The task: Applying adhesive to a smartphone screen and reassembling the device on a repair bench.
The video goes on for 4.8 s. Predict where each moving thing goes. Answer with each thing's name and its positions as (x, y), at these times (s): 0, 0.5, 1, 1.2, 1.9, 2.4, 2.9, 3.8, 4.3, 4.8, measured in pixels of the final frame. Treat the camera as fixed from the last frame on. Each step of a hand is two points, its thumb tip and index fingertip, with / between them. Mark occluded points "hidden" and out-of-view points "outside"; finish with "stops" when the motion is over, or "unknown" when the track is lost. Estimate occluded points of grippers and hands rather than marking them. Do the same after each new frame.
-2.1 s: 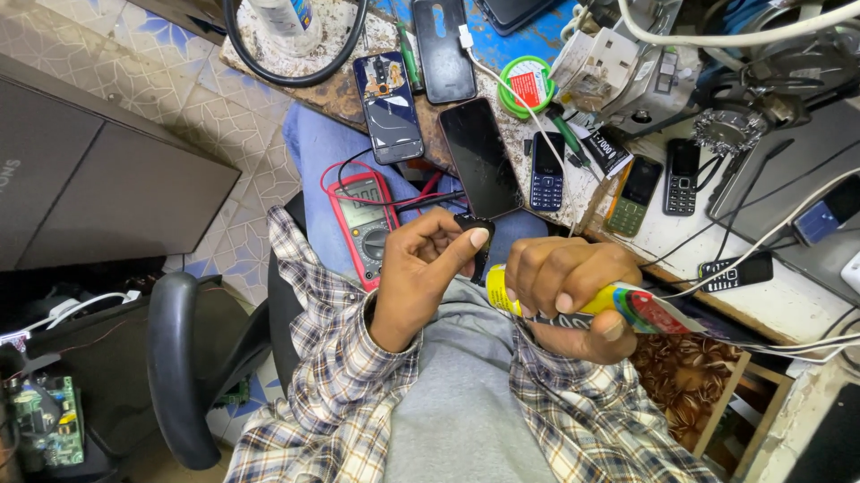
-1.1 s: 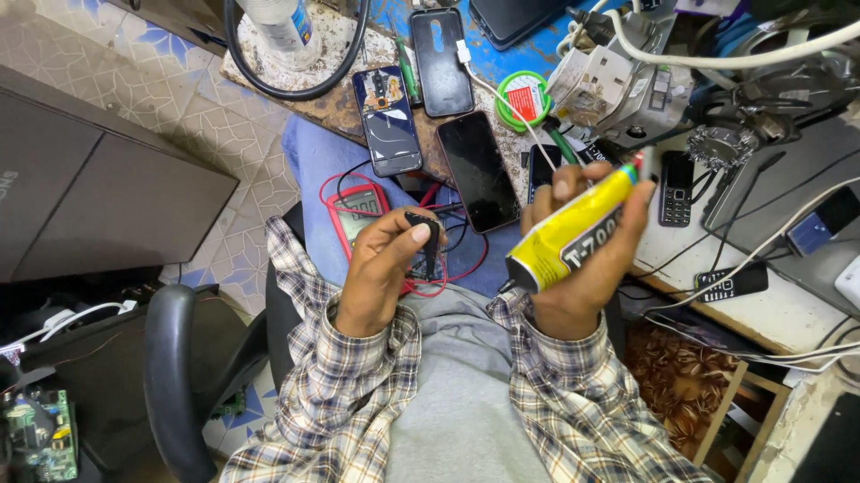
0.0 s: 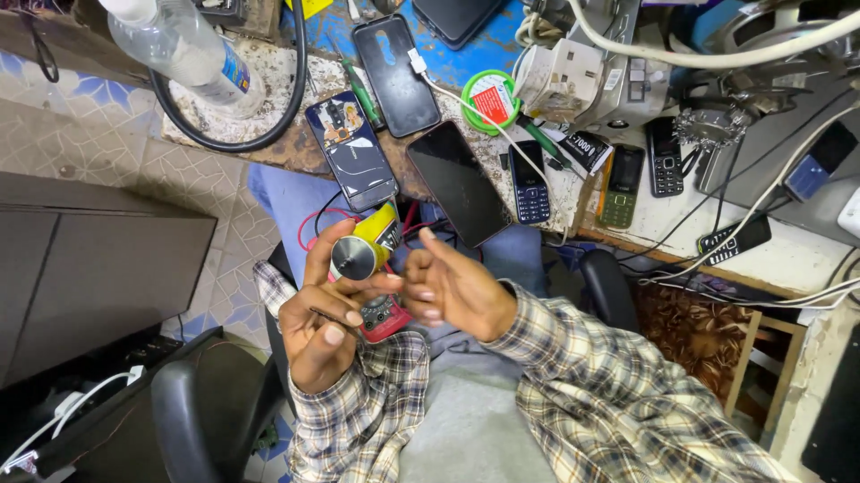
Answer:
yellow T-7000 glue tube: (368, 243) (383, 265) (404, 292) (414, 301) (403, 309) (411, 311) (416, 304) (415, 297) (377, 249) outside
small black plastic phone part: (336, 319) (372, 321) (410, 332) (424, 336) (422, 338) (435, 332) (436, 326) (442, 323) (405, 324) (320, 296)
left hand: (341, 333)/(356, 324) (375, 331)/(387, 326) (416, 341)/(426, 331) (430, 344)/(439, 334) (429, 345)/(441, 331) (444, 347)/(446, 337) (446, 342)/(446, 334) (451, 334)/(451, 324) (412, 330)/(414, 312) (323, 298)/(327, 316)
right hand: (432, 227)/(411, 272) (497, 174)/(503, 147) (472, 217)/(459, 203) (467, 279)/(456, 270) (465, 290)/(455, 286) (461, 291)/(437, 291) (444, 297)/(458, 275) (433, 279)/(471, 283) (431, 201)/(467, 223) outside/(381, 3)

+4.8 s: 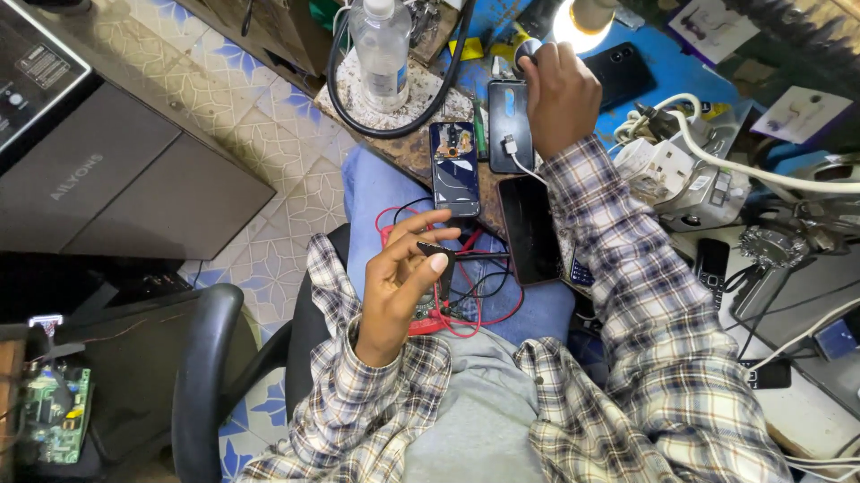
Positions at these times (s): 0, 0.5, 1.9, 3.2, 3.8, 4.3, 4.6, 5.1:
yellow T-7000 glue tube: (527, 51) (479, 59) (479, 59) (479, 59) (479, 59) (479, 59) (479, 59) hidden
small black plastic phone part: (438, 256) (441, 265) (453, 330) hidden hidden hidden hidden hidden
left hand: (442, 257)/(434, 275) (454, 267)/(456, 257) (427, 337)/(450, 335) (431, 215)/(423, 198) (433, 213)/(434, 202) (438, 212)/(436, 204) (443, 209)/(439, 204) (445, 209)/(440, 204)
right hand: (523, 56)/(541, 71) (486, 137)/(496, 139) (454, 351)/(439, 320) (454, 224)/(465, 214) (452, 224)/(465, 216) (451, 221)/(463, 217) (452, 222)/(465, 220) (454, 225)/(452, 211)

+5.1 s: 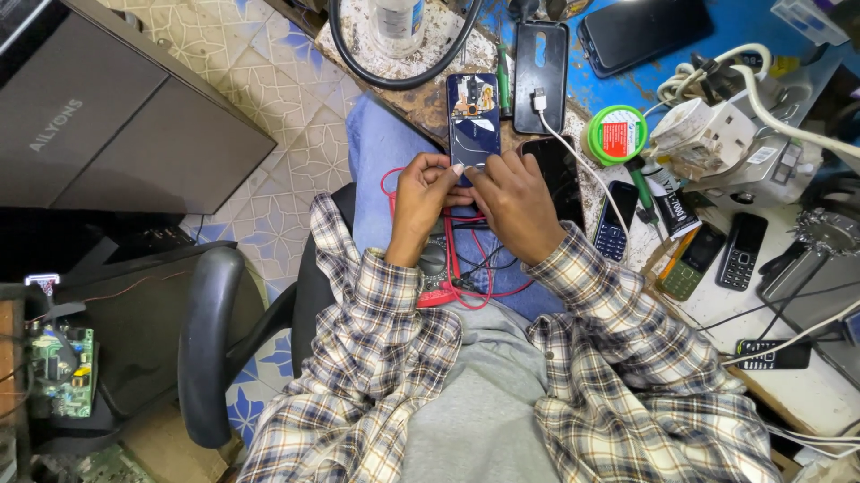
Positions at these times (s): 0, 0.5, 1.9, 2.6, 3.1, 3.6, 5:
blue smartphone with cracked back: (473, 129) (474, 130) (476, 133) (483, 137) (539, 163) (568, 169) (575, 169)
left hand: (458, 168)/(453, 162) (452, 165)/(454, 164) (458, 167)/(456, 167) (471, 186)/(473, 181) (517, 226)/(516, 212) (539, 232)/(539, 220) (535, 244)/(547, 208)
right hand: (468, 187)/(467, 171) (472, 186)/(467, 171) (478, 193)/(471, 178) (526, 206)/(530, 167) (548, 242)/(550, 200) (570, 244)/(567, 206) (562, 237)/(562, 210)

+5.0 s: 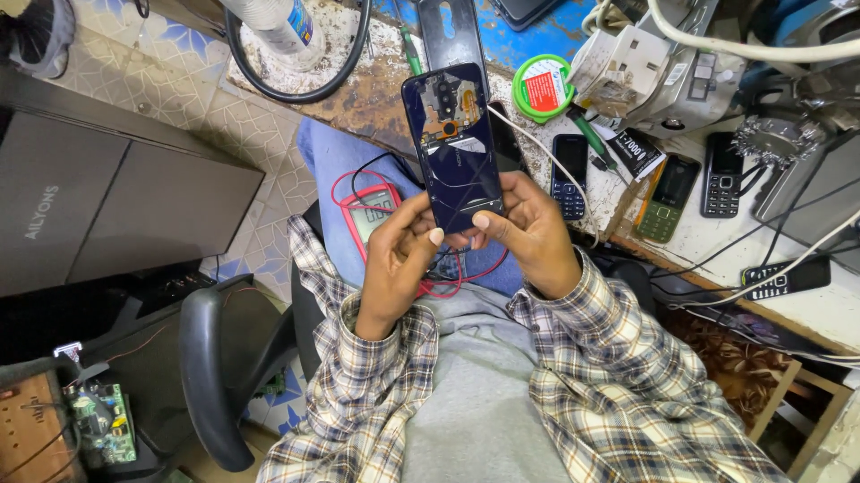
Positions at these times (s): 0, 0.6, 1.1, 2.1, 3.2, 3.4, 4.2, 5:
blue smartphone with cracked back: (453, 148) (456, 147) (446, 158) (462, 143) (479, 137) (479, 136) (477, 139) (431, 181)
left hand: (439, 232)/(448, 192) (448, 229)/(445, 187) (409, 207)/(443, 202) (444, 224)/(453, 186) (349, 118)/(352, 137) (348, 128)/(355, 138) (323, 112)/(331, 130) (330, 204)/(407, 145)
right hand: (477, 216)/(477, 186) (477, 218)/(482, 188) (472, 225)/(471, 199) (481, 213)/(483, 186) (492, 207)/(496, 182) (493, 206)/(495, 180) (490, 209)/(492, 182) (467, 258)/(465, 220)

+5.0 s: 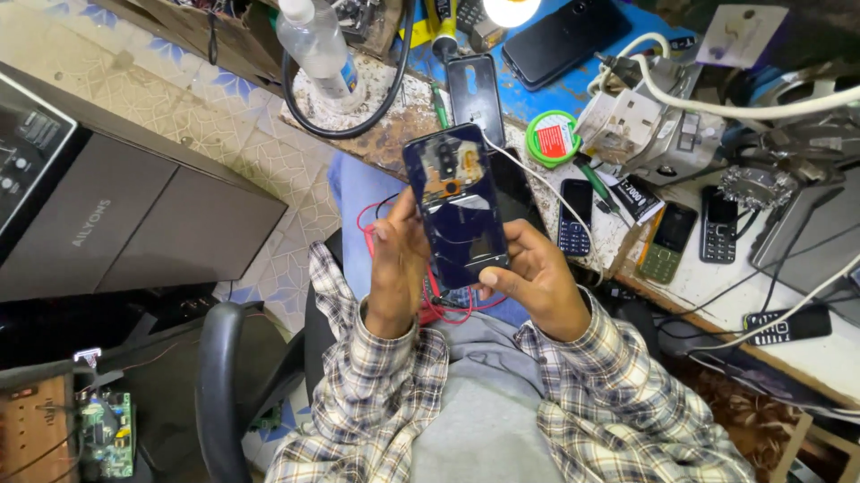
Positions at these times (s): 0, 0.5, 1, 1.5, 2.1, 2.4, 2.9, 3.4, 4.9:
blue smartphone with cracked back: (456, 205) (432, 227) (432, 230) (433, 232) (437, 233) (440, 233) (470, 219) (475, 221) (480, 208)
left hand: (371, 216)/(437, 174) (365, 224)/(479, 203) (370, 224)/(477, 203) (374, 226)/(467, 208) (381, 227)/(471, 210) (385, 228)/(475, 210) (462, 254)/(475, 203) (476, 272)/(465, 208) (486, 268)/(470, 205)
right hand: (484, 275)/(483, 243) (488, 290)/(469, 261) (491, 279)/(471, 262) (461, 301)/(468, 255) (461, 298)/(471, 237) (466, 295)/(471, 244) (487, 285)/(498, 255) (496, 282)/(510, 251) (501, 262)/(502, 256)

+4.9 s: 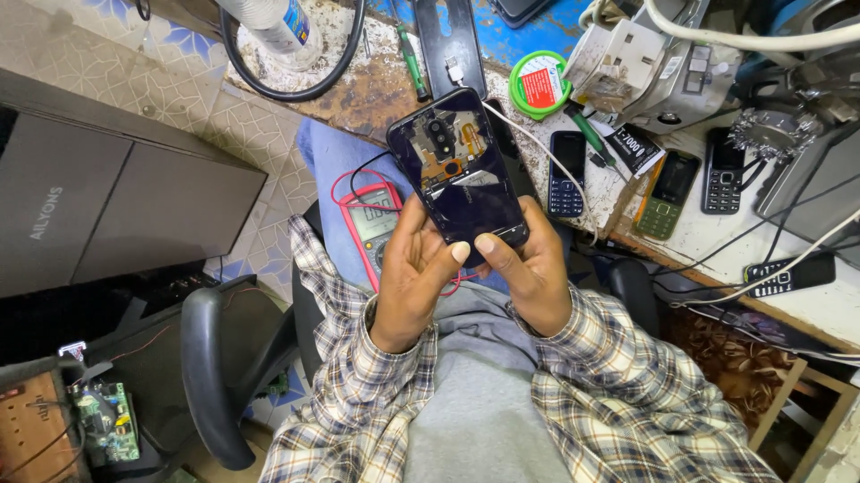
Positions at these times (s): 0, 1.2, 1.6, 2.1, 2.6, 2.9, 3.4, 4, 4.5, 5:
blue smartphone with cracked back: (457, 176) (465, 164) (491, 148) (491, 147) (490, 149) (489, 151) (489, 151) (411, 205) (345, 210) (332, 217)
white USB cable: (539, 142) (539, 142) (539, 142) (539, 142) (539, 142) (539, 142) (539, 142) (539, 142) (584, 191) hidden
left hand: (466, 245)/(445, 173) (461, 235)/(452, 174) (445, 227)/(458, 189) (487, 243)/(457, 187) (481, 239)/(456, 188) (478, 236)/(457, 188) (479, 235)/(460, 188) (322, 227)/(409, 163) (266, 217)/(340, 163) (250, 222)/(330, 166)
right hand: (484, 235)/(486, 228) (479, 237)/(486, 220) (494, 227)/(499, 208) (497, 224)/(501, 202) (493, 225)/(498, 207) (491, 226)/(497, 208) (490, 225)/(497, 208) (442, 265)/(436, 237) (435, 107)/(446, 89) (499, 39)/(486, 22)

